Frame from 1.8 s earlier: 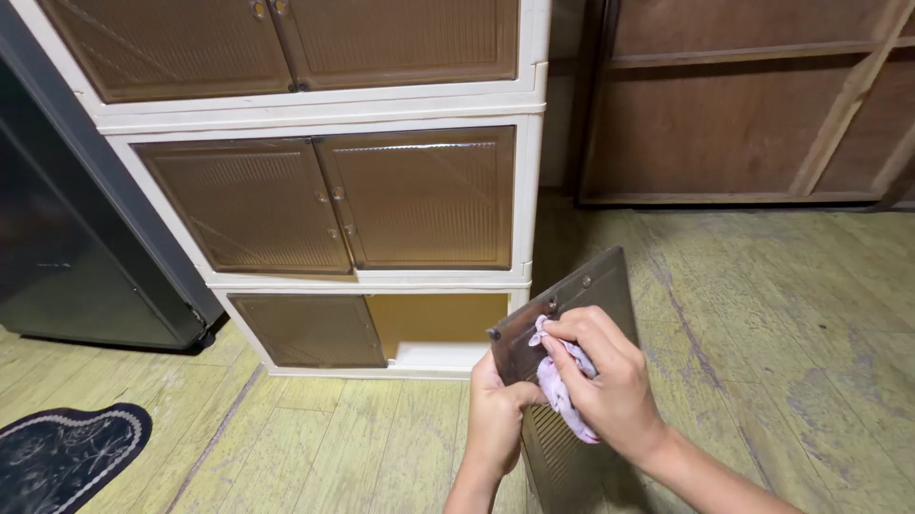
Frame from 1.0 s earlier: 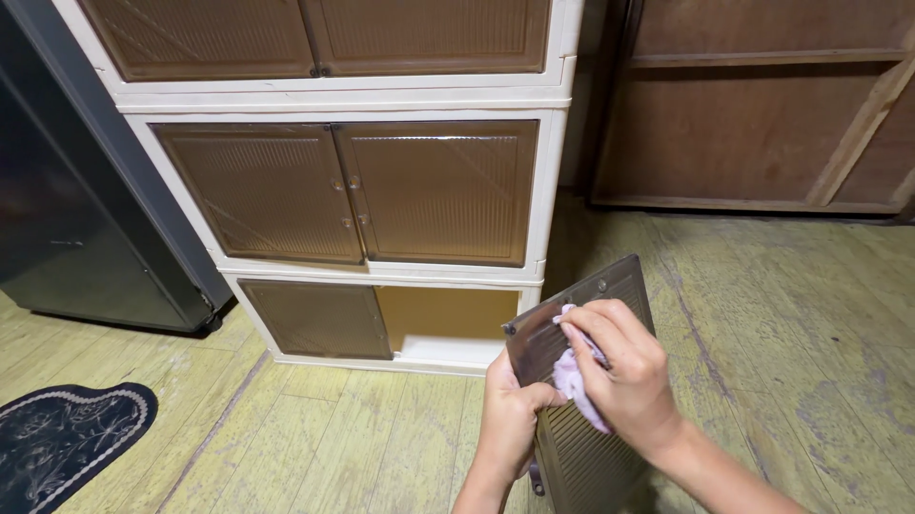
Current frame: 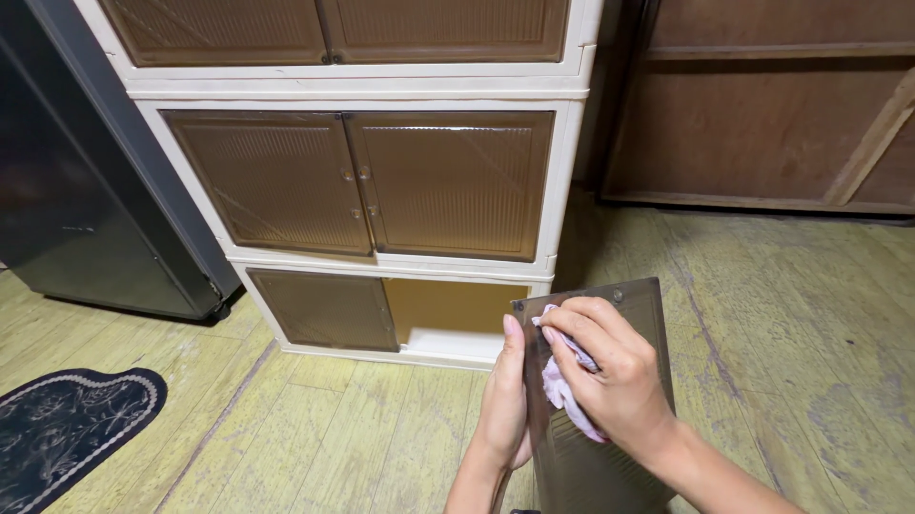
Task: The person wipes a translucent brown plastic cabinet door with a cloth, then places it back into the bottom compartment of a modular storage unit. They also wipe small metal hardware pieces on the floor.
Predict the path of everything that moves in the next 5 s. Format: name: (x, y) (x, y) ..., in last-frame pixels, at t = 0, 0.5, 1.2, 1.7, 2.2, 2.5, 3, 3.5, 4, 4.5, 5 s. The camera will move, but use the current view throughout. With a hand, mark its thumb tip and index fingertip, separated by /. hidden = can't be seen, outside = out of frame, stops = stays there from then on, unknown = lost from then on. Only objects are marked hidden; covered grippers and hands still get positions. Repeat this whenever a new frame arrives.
translucent brown plastic cabinet door: (598, 411) (607, 421) (595, 412) (613, 399) (616, 396) (621, 399) (656, 431) (646, 413) (615, 390) (606, 386) (602, 395)
light purple cloth: (562, 376) (548, 404) (579, 373) (640, 314) (602, 338) (663, 309) (675, 324) (633, 334) (577, 344) (581, 341) (580, 352)
left hand: (504, 322)/(565, 311) (499, 315)/(558, 310) (517, 330)/(551, 318) (520, 348)/(531, 344) (531, 366)/(530, 347) (536, 376)/(539, 350) (600, 419)/(612, 340) (574, 434)/(599, 322) (544, 406)/(553, 309) (555, 398)/(516, 286) (553, 400)/(554, 305)
right hand: (552, 338)/(553, 319) (561, 432)/(536, 393) (558, 337)/(559, 313) (636, 311)/(627, 286) (605, 343)/(596, 311) (659, 287)/(662, 277) (664, 293)/(677, 278) (623, 312)/(624, 288) (591, 385)/(604, 307) (603, 374)/(617, 339) (580, 449)/(568, 340)

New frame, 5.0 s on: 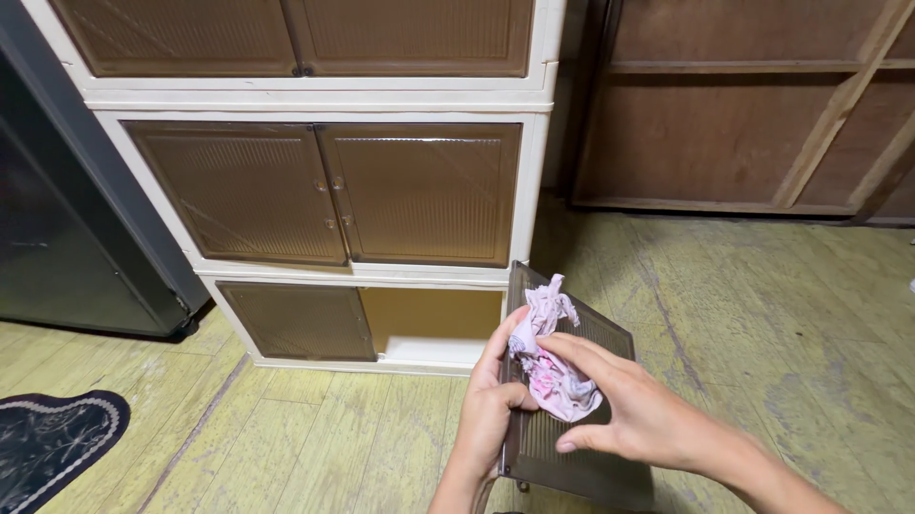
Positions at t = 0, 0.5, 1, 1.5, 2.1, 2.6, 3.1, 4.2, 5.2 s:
translucent brown plastic cabinet door: (575, 394) (595, 411) (590, 412) (553, 385) (546, 385) (577, 356) (575, 332) (557, 333) (585, 385)
light purple cloth: (552, 354) (601, 333) (593, 343) (595, 303) (580, 345) (632, 283) (587, 344) (555, 359) (657, 289)
left hand: (529, 402)/(527, 310) (552, 420)/(514, 302) (543, 424)/(548, 323) (561, 429)/(563, 321) (557, 425)/(559, 324) (563, 441)/(603, 336) (549, 402)/(570, 332) (535, 406)/(548, 342) (534, 440)/(567, 368)
right hand: (556, 448)/(540, 343) (593, 345)/(604, 309) (578, 335)/(577, 312) (575, 303)/(572, 281) (560, 324)/(580, 313) (616, 270)/(605, 258) (564, 321)/(567, 321) (537, 339)/(555, 334) (642, 270)/(648, 267)

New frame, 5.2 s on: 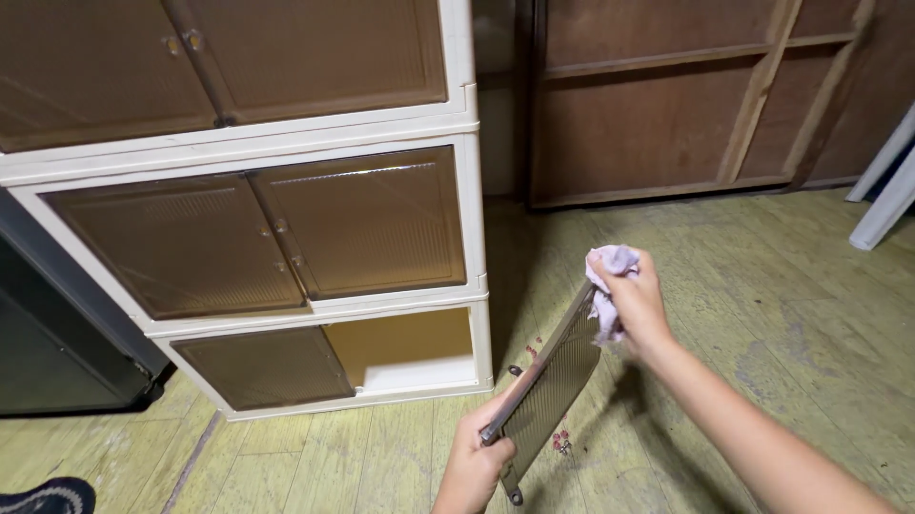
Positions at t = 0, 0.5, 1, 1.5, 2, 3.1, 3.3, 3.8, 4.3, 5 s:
translucent brown plastic cabinet door: (550, 388) (557, 417) (530, 406) (542, 419) (568, 444) (552, 436) (549, 420) (557, 423) (580, 443) (545, 420)
light purple cloth: (609, 280) (607, 290) (553, 304) (554, 307) (515, 355) (476, 424) (485, 415) (479, 350) (483, 393) (506, 364)
left hand: (509, 453)/(532, 373) (485, 495)/(530, 380) (531, 444)/(529, 344) (531, 445)/(531, 350) (478, 366)/(498, 330) (434, 373)/(450, 329) (423, 370)/(448, 321) (459, 369)/(470, 320) (513, 403)/(494, 364) (503, 391)/(484, 347)
right hand: (592, 264)/(598, 260) (591, 260)/(591, 280) (528, 289)/(526, 274) (526, 285)/(528, 289) (522, 361)/(506, 329) (473, 473)/(463, 413) (480, 444)/(463, 409) (485, 357)/(475, 337) (479, 386)/(482, 365) (508, 377)/(515, 343)

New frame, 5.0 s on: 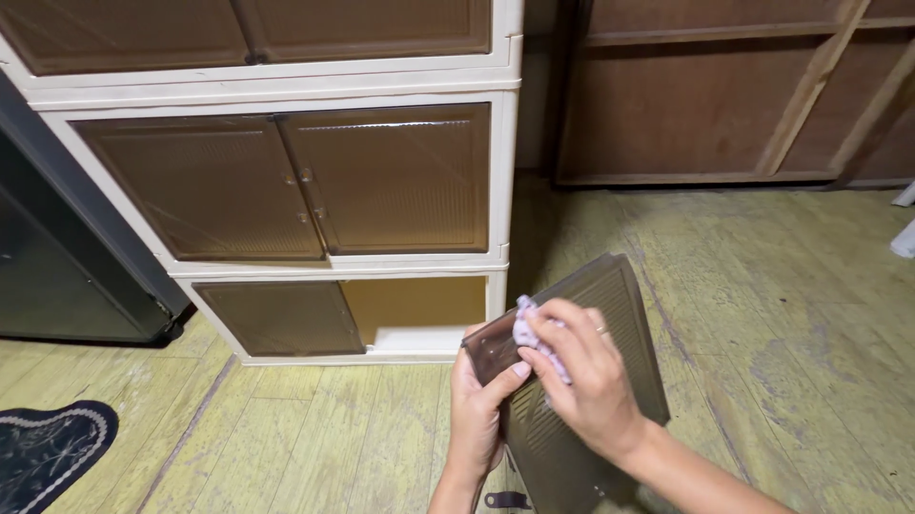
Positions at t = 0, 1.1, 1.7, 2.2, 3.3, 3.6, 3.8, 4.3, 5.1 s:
translucent brown plastic cabinet door: (569, 393) (577, 382) (581, 372) (591, 379) (588, 380) (590, 388) (582, 389) (576, 360) (595, 374)
light purple cloth: (535, 334) (578, 332) (504, 341) (599, 294) (520, 319) (492, 344) (583, 303) (542, 338) (595, 301)
left hand: (529, 360)/(513, 315) (517, 348)/(511, 315) (457, 335)/(491, 305) (451, 340)/(495, 313) (449, 338)/(507, 306) (448, 336)/(507, 302) (450, 341)/(500, 311) (428, 343)/(477, 308) (430, 341)/(487, 305)
right hand: (535, 347)/(547, 314) (571, 320)/(577, 305) (509, 358)/(504, 333) (589, 279)/(590, 264) (528, 337)/(515, 318) (513, 364)/(500, 344) (577, 296)/(571, 279) (553, 356)/(551, 343) (595, 326)/(587, 308)

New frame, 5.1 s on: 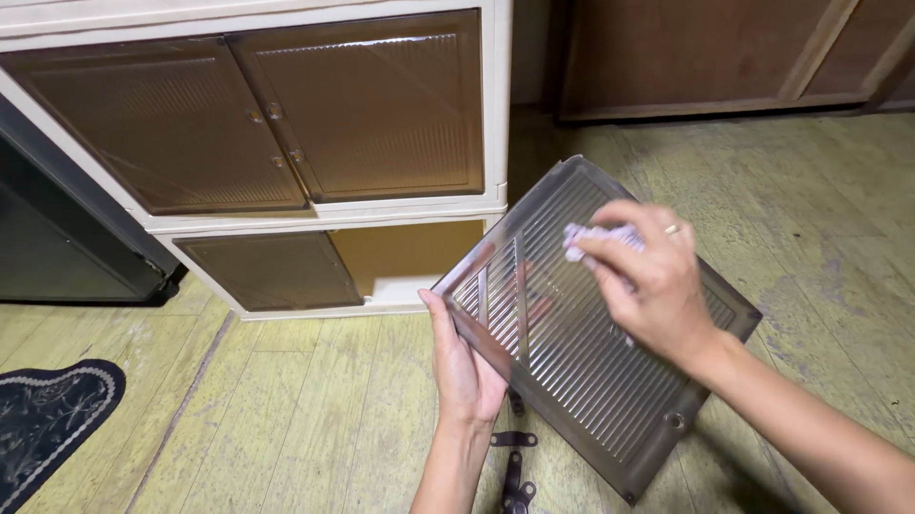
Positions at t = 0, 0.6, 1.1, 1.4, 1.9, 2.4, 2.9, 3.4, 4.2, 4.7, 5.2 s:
translucent brown plastic cabinet door: (596, 320) (586, 307) (599, 305) (583, 308) (570, 299) (541, 280) (542, 280) (540, 287) (540, 289) (554, 275) (545, 280)
light purple cloth: (598, 243) (539, 327) (543, 337) (648, 249) (641, 245) (589, 269) (573, 288) (611, 248) (623, 258) (568, 327) (572, 344)
left hand: (420, 292)/(481, 252) (418, 289)/(475, 248) (423, 291)/(477, 252) (425, 292)/(479, 253) (474, 308)/(494, 274) (457, 312)/(485, 268) (451, 313)/(475, 271) (450, 313)/(473, 268) (450, 312)/(478, 272) (446, 305)/(474, 263) (452, 308)/(479, 268)
right hand: (598, 269)/(588, 250) (566, 344)/(558, 325) (558, 350)/(543, 327) (644, 243)/(640, 225) (624, 226)/(625, 202) (572, 244)/(579, 235) (560, 268)/(565, 262) (595, 217)/(603, 210) (612, 221)/(618, 219) (555, 314)/(560, 306) (557, 328)/(565, 320)

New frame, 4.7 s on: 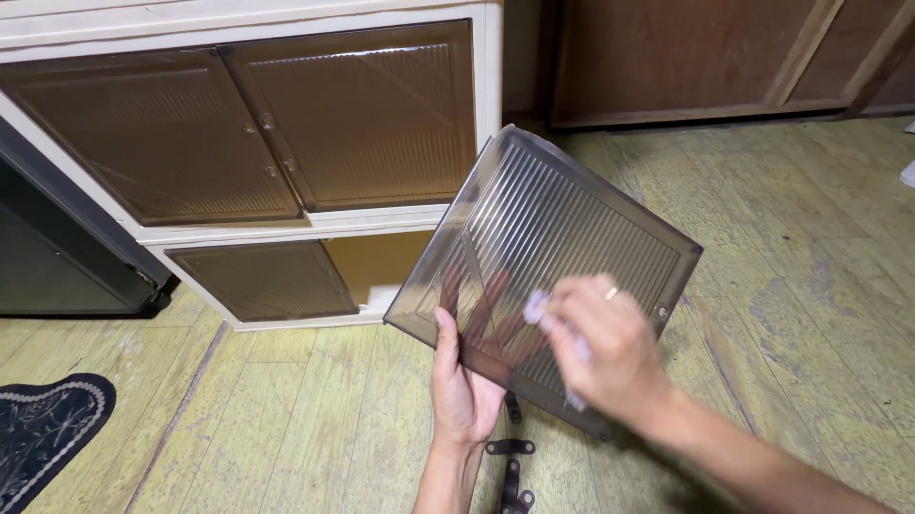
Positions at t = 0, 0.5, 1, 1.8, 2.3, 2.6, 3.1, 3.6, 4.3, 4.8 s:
translucent brown plastic cabinet door: (543, 281) (535, 287) (532, 289) (530, 294) (549, 300) (562, 317) (617, 367) (595, 341) (609, 360) (623, 363)
light purple cloth: (558, 334) (562, 351) (624, 271) (613, 290) (604, 313) (658, 276) (659, 298) (607, 327) (601, 290) (603, 297)
left hand: (436, 313)/(464, 270) (442, 316)/(469, 276) (446, 311)/(472, 269) (448, 317)/(474, 276) (440, 324)/(461, 276) (466, 328)/(493, 293) (509, 328)/(534, 280) (502, 316)/(519, 264) (498, 316)/(520, 271) (515, 319)/(536, 275)
right hand: (544, 321)/(550, 313) (547, 335)/(555, 327) (608, 236)/(617, 233) (595, 259)/(605, 254) (586, 289)/(594, 283) (633, 231)/(641, 216) (619, 270)/(620, 259) (595, 308)/(597, 297) (612, 286)/(595, 267) (597, 286)/(591, 269)

